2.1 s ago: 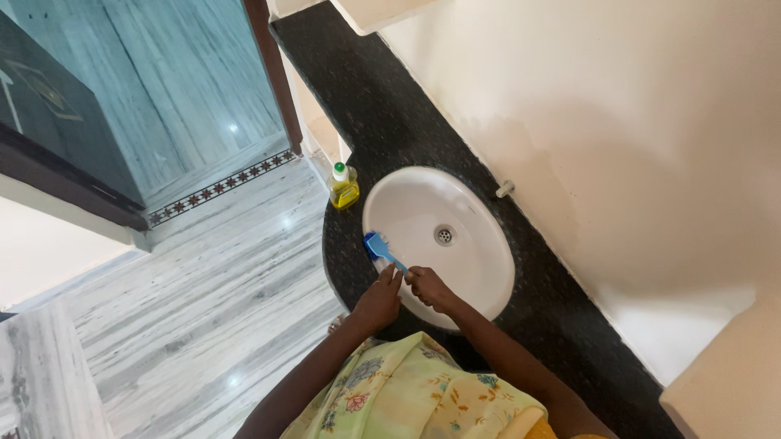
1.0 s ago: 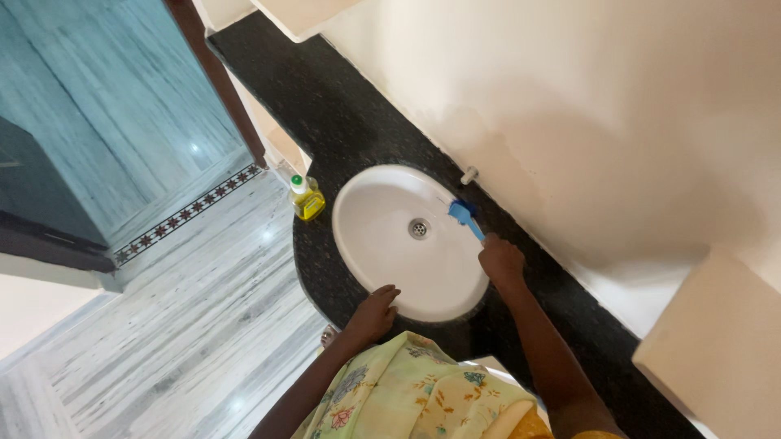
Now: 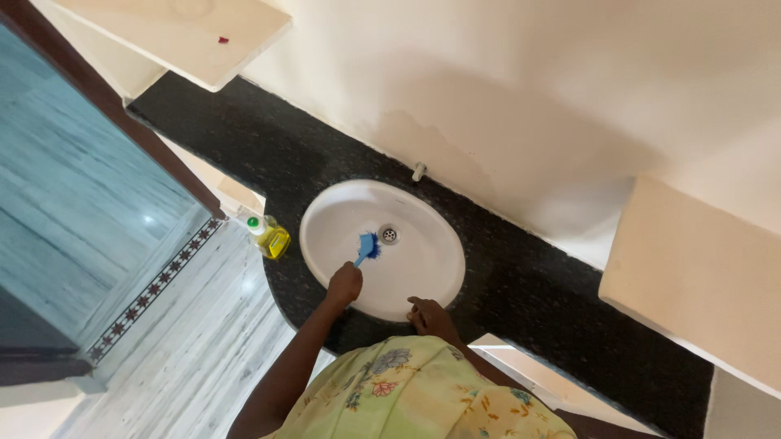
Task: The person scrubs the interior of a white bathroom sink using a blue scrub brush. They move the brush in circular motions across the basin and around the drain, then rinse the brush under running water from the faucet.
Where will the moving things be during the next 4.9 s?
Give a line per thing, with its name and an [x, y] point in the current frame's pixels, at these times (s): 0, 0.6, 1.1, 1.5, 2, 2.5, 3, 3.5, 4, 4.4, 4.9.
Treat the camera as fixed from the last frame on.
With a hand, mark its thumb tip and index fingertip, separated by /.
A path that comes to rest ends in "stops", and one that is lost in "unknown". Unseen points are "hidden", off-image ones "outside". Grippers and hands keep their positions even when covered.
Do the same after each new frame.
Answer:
blue scrub brush: [365, 250] [392, 234] [348, 234] [400, 289] [388, 241] [358, 227] [388, 267] [403, 275] [336, 246] [406, 237] [423, 299]
left hand: [358, 273]/[353, 276] [378, 248]/[375, 247] [337, 247]/[335, 242] [375, 285]/[386, 280] [374, 255]/[382, 245] [350, 244]/[355, 233] [376, 282]/[377, 262] [406, 311]/[408, 305] [379, 306]/[382, 299] [382, 300]/[385, 293] [425, 310]/[426, 288]
right hand: [409, 315]/[410, 299] [417, 323]/[417, 310] [429, 318]/[432, 306] [419, 297]/[419, 286] [422, 325]/[421, 312] [425, 337]/[425, 328] [405, 314]/[406, 308] [405, 289]/[407, 279] [351, 254]/[344, 245] [418, 246]/[419, 248] [442, 312]/[424, 298]

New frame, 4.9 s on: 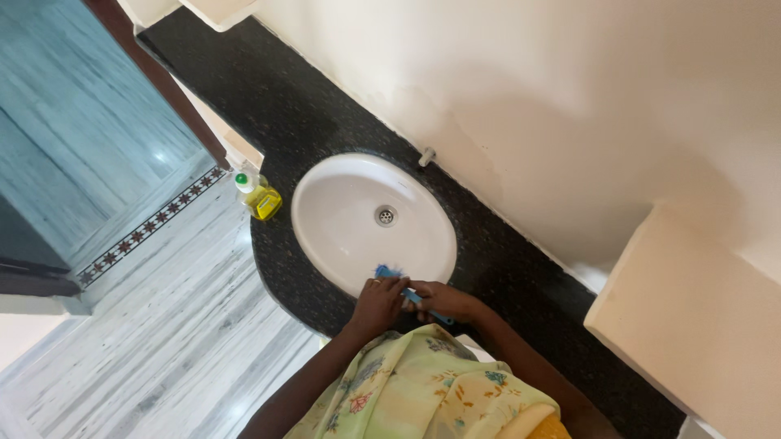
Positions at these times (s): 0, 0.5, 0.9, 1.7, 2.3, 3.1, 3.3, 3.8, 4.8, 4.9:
blue scrub brush: [400, 287] [478, 276] [456, 189] [450, 314] [417, 321] [352, 312] [338, 303] [359, 304] [355, 265] [371, 275]
left hand: [400, 298]/[406, 276] [468, 322]/[482, 295] [458, 304]/[467, 286] [441, 321]/[456, 297] [384, 360]/[383, 323] [361, 350]/[357, 317] [363, 338]/[363, 309] [363, 317]/[364, 302] [354, 283]/[357, 266] [374, 296]/[377, 277]
right hand: [416, 303]/[402, 286] [499, 296]/[492, 292] [468, 211]/[464, 210] [463, 321]/[458, 316] [436, 347]/[430, 339] [378, 327]/[377, 327] [370, 315]/[371, 317] [389, 307]/[391, 305] [386, 266]/[390, 273] [404, 275]/[409, 282]

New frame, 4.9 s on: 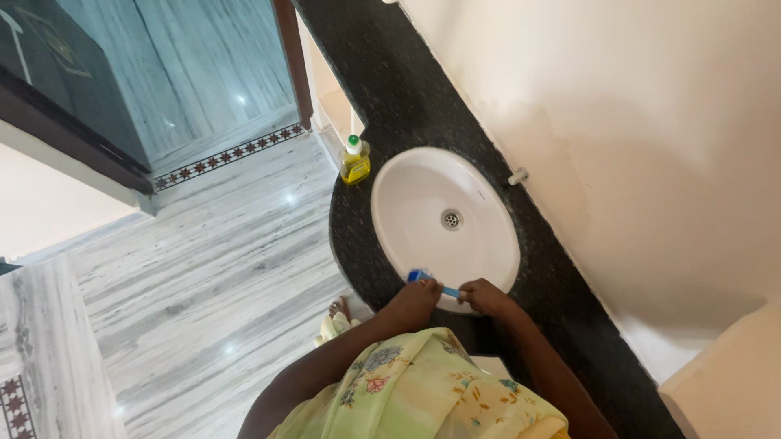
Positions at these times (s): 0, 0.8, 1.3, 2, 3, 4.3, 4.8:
blue scrub brush: [431, 283] [389, 199] [458, 189] [432, 198] [407, 266] [425, 302] [374, 220]
left hand: [431, 305]/[439, 288] [400, 286]/[411, 265] [400, 292]/[415, 275] [403, 298]/[417, 291] [419, 304]/[431, 277] [459, 346]/[461, 325] [390, 263]/[391, 229]
right hand: [461, 295]/[462, 303] [408, 219]/[406, 222] [473, 214]/[472, 214] [430, 214]/[431, 218] [424, 294]/[423, 299] [454, 329]/[452, 337] [393, 249]/[387, 253]

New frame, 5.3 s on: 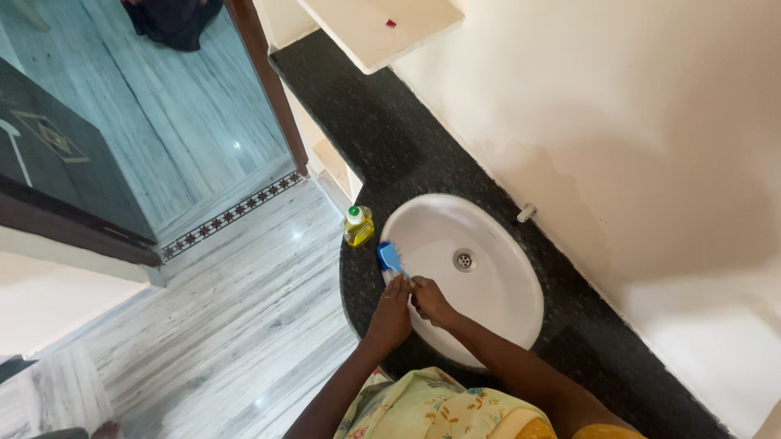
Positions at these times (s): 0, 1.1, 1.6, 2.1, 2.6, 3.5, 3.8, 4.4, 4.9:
blue scrub brush: [393, 261] [522, 307] [478, 314] [429, 243] [475, 283] [529, 341] [491, 363] [528, 259] [522, 348]
left hand: [404, 310]/[405, 278] [504, 342]/[496, 334] [475, 318]/[467, 311] [439, 284]/[429, 282] [470, 297]/[460, 281] [566, 396]/[565, 360] [524, 420]/[526, 375] [506, 385]/[508, 361] [547, 399]/[562, 363]
right hand: [412, 281]/[411, 292] [528, 328]/[531, 333] [483, 341]/[482, 339] [440, 273]/[440, 269] [464, 298]/[467, 302] [553, 380]/[544, 376] [521, 392]/[514, 396] [556, 286]/[553, 288] [552, 376]/[546, 375]

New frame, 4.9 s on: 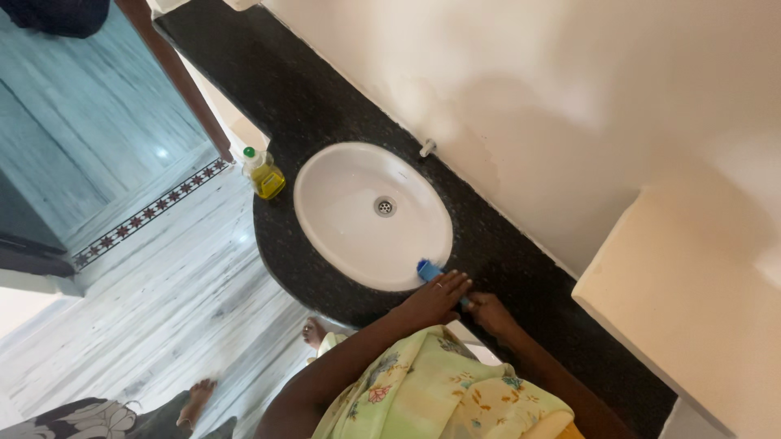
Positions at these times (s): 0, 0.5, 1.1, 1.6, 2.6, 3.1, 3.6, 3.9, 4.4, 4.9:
blue scrub brush: [434, 274] [350, 270] [336, 263] [335, 261] [378, 168] [334, 192] [359, 195] [355, 192] [370, 255] [372, 279]
left hand: [455, 313]/[465, 277] [395, 297]/[393, 280] [378, 287]/[376, 272] [371, 292]/[372, 264] [353, 244]/[345, 216] [353, 247]/[340, 219] [358, 256]/[347, 229] [360, 257]/[349, 230] [388, 287]/[397, 253] [416, 316]/[421, 291]
right hand: [465, 297]/[462, 299] [392, 286]/[391, 286] [376, 275]/[377, 285] [371, 284]/[366, 285] [384, 198]/[384, 200] [359, 217]/[358, 216] [372, 218]/[372, 221] [378, 214]/[377, 214] [393, 291]/[397, 289] [409, 300]/[410, 312]

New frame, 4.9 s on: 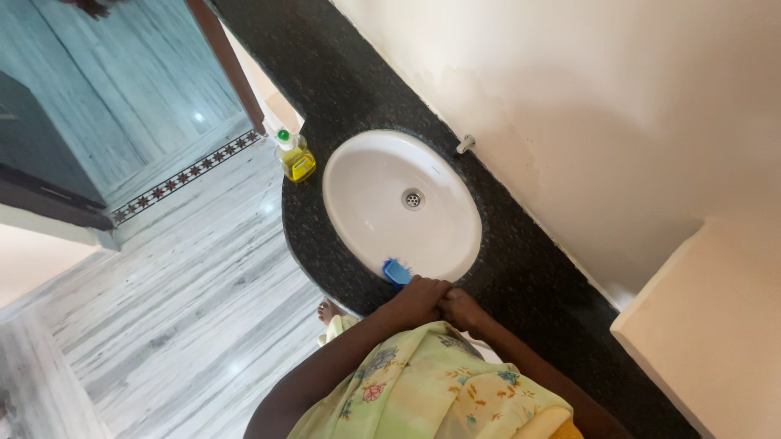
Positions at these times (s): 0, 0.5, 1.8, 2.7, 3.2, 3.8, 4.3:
blue scrub brush: [398, 273] [356, 241] [338, 211] [471, 260] [464, 239] [410, 154] [416, 141]
left hand: [440, 315]/[447, 291] [396, 280]/[397, 262] [373, 240]/[376, 230] [462, 312]/[471, 276] [450, 276]/[465, 250] [405, 193]/[412, 162] [403, 178]/[418, 152]
right hand: [434, 298]/[433, 310] [394, 270]/[393, 276] [374, 234]/[374, 241] [490, 287]/[491, 288] [470, 272]/[469, 271] [422, 180]/[424, 186] [419, 171]/[416, 176]

